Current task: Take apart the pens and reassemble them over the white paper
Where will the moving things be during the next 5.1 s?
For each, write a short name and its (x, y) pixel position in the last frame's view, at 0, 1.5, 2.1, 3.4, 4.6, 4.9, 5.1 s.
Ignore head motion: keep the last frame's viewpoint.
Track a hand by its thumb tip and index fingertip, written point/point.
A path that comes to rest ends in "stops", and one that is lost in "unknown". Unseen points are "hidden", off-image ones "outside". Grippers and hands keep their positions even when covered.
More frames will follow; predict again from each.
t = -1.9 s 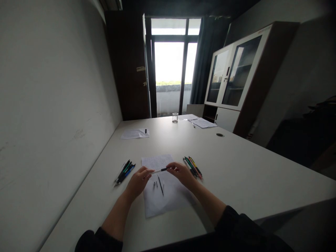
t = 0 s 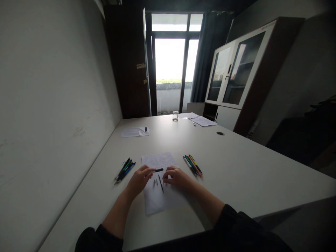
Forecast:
translucent white pen barrel: (154, 172) (154, 171) (153, 171) (146, 167) stops
black pen grip sleeve: (160, 170) (159, 170) (158, 169) (150, 163) stops
tiny pen collar ring: (163, 182) (164, 169) (163, 168) hidden hidden hidden hidden
left hand: (151, 174)/(156, 171) (152, 175)/(157, 171) (152, 173)/(156, 171) (146, 169)/(148, 168) stops
right hand: (163, 182)/(163, 180) (166, 170)/(165, 168) (166, 170)/(165, 170) (164, 185)/(161, 185) (163, 187)/(162, 186) (163, 185)/(163, 186) (163, 181)/(163, 183)

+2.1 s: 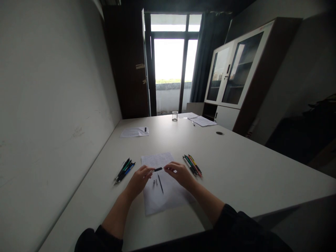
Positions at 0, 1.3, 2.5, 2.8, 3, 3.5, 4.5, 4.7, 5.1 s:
translucent white pen barrel: (153, 171) (146, 167) (146, 167) (146, 167) (146, 167) (147, 167) (149, 169) stops
black pen grip sleeve: (158, 169) (150, 163) (150, 163) (149, 163) (150, 164) (151, 164) (153, 166) stops
thin dark ink refill: (161, 184) (161, 184) (161, 189) (161, 188) (161, 183) (166, 166) (171, 163) stops
left hand: (151, 173)/(156, 171) (146, 169)/(148, 168) (145, 169)/(147, 168) (145, 169)/(147, 169) (145, 169)/(148, 169) (146, 170)/(148, 169) (148, 171)/(151, 170) stops
right hand: (166, 170)/(164, 170) (164, 185)/(160, 185) (163, 187)/(162, 187) (163, 185)/(163, 186) (163, 182)/(162, 183) (168, 168)/(164, 167) (171, 162)/(172, 165) (172, 162)/(173, 165) (172, 163)/(175, 166)

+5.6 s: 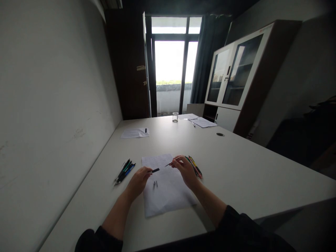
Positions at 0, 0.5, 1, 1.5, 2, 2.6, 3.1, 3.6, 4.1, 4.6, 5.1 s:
thin dark ink refill: (171, 163) (169, 164) (164, 169) (164, 166) (163, 170) (163, 171) (163, 173) (162, 172) (158, 166) stops
right hand: (175, 161)/(176, 164) (173, 163)/(173, 164) (167, 171)/(167, 168) (169, 167)/(170, 164) (167, 170)/(166, 170) (166, 172)/(166, 171) (166, 173)/(166, 175) (166, 172)/(166, 175) (160, 182)/(160, 179) (157, 186)/(156, 182) (161, 181)/(158, 181)

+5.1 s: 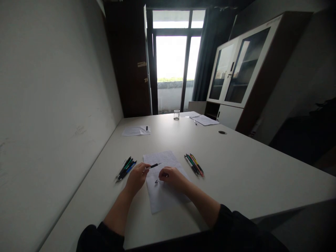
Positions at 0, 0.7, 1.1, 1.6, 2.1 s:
small pen spring: (158, 180) (161, 180) (161, 177) (164, 168) (165, 165)
right hand: (162, 179)/(159, 179) (162, 179)/(160, 180) (163, 178)/(161, 178) (165, 167)/(165, 168) (167, 162)/(168, 164)

